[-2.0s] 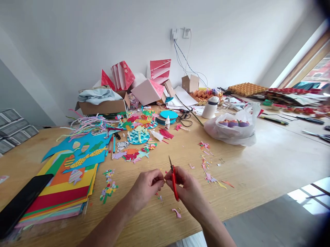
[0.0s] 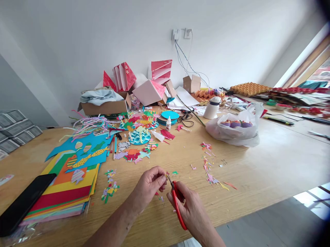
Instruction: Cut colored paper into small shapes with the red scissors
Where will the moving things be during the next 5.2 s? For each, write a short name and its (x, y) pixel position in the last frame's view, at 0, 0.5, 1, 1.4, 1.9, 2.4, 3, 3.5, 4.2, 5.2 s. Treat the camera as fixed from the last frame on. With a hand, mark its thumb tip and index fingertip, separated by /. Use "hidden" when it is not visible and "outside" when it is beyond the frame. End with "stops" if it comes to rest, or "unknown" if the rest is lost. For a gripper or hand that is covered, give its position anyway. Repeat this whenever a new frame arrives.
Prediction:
red-handled scissors: (175, 198) (175, 198) (176, 198) (178, 195) (185, 187) (206, 192) (207, 193) (251, 216) (245, 191) (216, 153)
yellow paper strip: (202, 227) (202, 227) (202, 227) (202, 227) (202, 227) (202, 227) (202, 227) (192, 207) (183, 187) (180, 185)
left hand: (169, 177)/(167, 181) (170, 177)/(168, 182) (169, 178)/(167, 182) (165, 176)/(163, 180) (152, 173)/(151, 176) (106, 181)/(109, 185) (106, 183)/(107, 187) unknown
right hand: (169, 194)/(176, 201) (167, 193)/(176, 201) (170, 195)/(178, 204) (171, 191)/(180, 200) (180, 184)/(186, 192) (197, 191)/(200, 196) (198, 191)/(202, 198) (239, 206)/(241, 219) (241, 193)/(241, 192) (215, 156)/(215, 157)

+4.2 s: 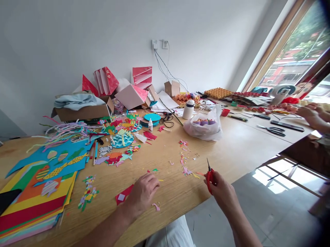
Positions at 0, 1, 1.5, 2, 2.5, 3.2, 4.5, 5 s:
red-handled scissors: (210, 176) (190, 148) (179, 146) (183, 152) (175, 155) (166, 163) (183, 174) (166, 166)
bunch of colored paper scraps: (184, 144) (184, 144) (178, 147) (173, 159) (169, 160) (161, 170) (163, 158) (163, 158)
left hand: (157, 185)/(159, 190) (146, 182)/(149, 190) (149, 187)/(154, 194) (150, 189)/(153, 196) (150, 190)/(153, 196) (163, 166)/(161, 167) (144, 186)/(147, 189) (154, 187)/(157, 190)
right hand: (207, 179)/(207, 178) (189, 150)/(189, 151) (177, 148)/(178, 145) (180, 154)/(181, 152) (170, 157)/(172, 158) (159, 169)/(163, 169) (178, 174)/(179, 177) (167, 167)/(168, 168)

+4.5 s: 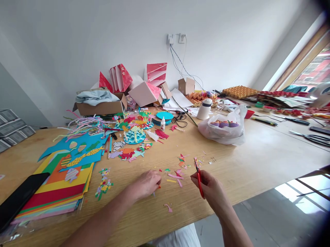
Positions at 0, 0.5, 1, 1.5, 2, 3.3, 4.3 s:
red-handled scissors: (199, 178) (179, 167) (179, 171) (180, 171) (179, 176) (177, 173) (171, 193)
small pink paper piece: hidden hidden (175, 170) (170, 172) (167, 173) (166, 174) (163, 172)
left hand: (156, 185)/(159, 189) (166, 188)/(170, 191) (174, 170)/(172, 174) (170, 173)/(169, 177) (168, 170)/(165, 173) (170, 176)/(166, 180) (165, 174)/(164, 178)
right hand: (193, 177)/(193, 180) (180, 169)/(181, 170) (174, 171)/(176, 173) (170, 171)/(174, 173) (169, 175)/(174, 175) (168, 172)/(172, 174) (163, 189)/(170, 198)

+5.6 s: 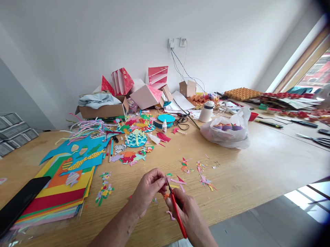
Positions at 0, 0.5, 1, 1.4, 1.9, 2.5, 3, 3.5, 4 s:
red-handled scissors: (174, 204) (174, 202) (172, 202) (174, 200) (177, 183) (174, 180) (177, 178) (170, 201) (171, 202)
right hand: (166, 199)/(172, 207) (164, 199)/(175, 208) (164, 197)/(168, 204) (166, 196)/(172, 203) (168, 183)/(172, 184) (166, 181)/(170, 182) (168, 176)/(172, 179) (164, 196)/(170, 203) (163, 197)/(170, 206)

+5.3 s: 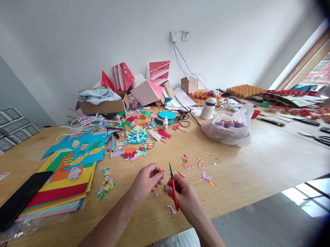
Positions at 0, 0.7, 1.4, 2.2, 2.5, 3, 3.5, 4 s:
red-handled scissors: (174, 187) (175, 173) (171, 192) (167, 192) (168, 193) stops
left hand: (164, 175)/(163, 177) (165, 178)/(164, 174) (162, 170)/(161, 174) (162, 171)/(162, 175) (161, 171)/(161, 174) (159, 168)/(159, 173) (162, 172)/(160, 174) (160, 170)/(159, 174)
right hand: (166, 187)/(170, 190) (167, 176)/(170, 176) (164, 186)/(169, 196) (159, 187)/(165, 197) (160, 188)/(165, 198) (159, 189)/(167, 200) stops

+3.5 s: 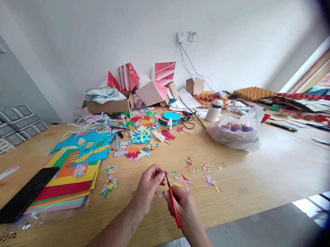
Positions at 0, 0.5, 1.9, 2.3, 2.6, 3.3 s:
red-handled scissors: (172, 197) (172, 197) (177, 188) (176, 180) (175, 181) (196, 188)
small pink paper piece: (166, 172) (165, 173) (163, 175) (164, 181) (164, 182) (112, 179)
left hand: (166, 174)/(164, 175) (164, 172)/(164, 175) (164, 174)/(162, 177) (164, 176)/(163, 182) (165, 181)/(164, 184) (110, 183)/(109, 190)
right hand: (164, 191)/(171, 203) (163, 193)/(171, 204) (166, 186)/(171, 191) (164, 180)/(170, 180) (164, 181)/(170, 181) (185, 188)/(189, 188)

